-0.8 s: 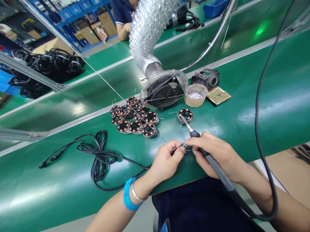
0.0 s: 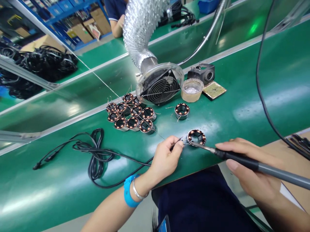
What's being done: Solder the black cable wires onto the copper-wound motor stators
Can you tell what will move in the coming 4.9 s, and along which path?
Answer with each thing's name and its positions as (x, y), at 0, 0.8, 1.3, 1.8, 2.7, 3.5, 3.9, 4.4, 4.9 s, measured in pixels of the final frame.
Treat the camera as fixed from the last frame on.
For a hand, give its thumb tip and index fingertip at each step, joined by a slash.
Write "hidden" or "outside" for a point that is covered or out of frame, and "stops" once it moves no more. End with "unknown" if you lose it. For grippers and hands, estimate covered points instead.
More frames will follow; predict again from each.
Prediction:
soldering iron: (245, 162) (239, 169) (245, 167) (244, 167) (244, 165) (226, 106) (232, 136) (213, 144) (212, 145)
bundled black power cable: (98, 154) (99, 155) (100, 153) (100, 153) (101, 153) (101, 152) (102, 152) (105, 148) (108, 145)
left hand: (182, 142)/(180, 151) (183, 142)/(179, 152) (183, 143)/(180, 152) (184, 143)/(179, 153) (184, 144)/(179, 153) (183, 143)/(180, 152) (183, 144)/(179, 152) (187, 149)/(180, 148) (185, 141)/(179, 148)
right hand: (227, 158)/(218, 147) (221, 160)/(212, 154) (228, 162)/(220, 151) (226, 160)/(218, 152) (226, 158)/(218, 150) (212, 103)/(212, 90) (209, 133)/(210, 128) (196, 142)/(198, 141) (195, 143)/(198, 143)

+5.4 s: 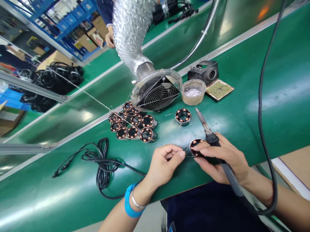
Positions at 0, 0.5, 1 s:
soldering iron: (219, 155) (207, 154) (206, 159)
bundled black power cable: (105, 163) (101, 165) (98, 166)
right hand: (198, 155)/(200, 153) (194, 153)/(186, 148) (193, 152)/(185, 154)

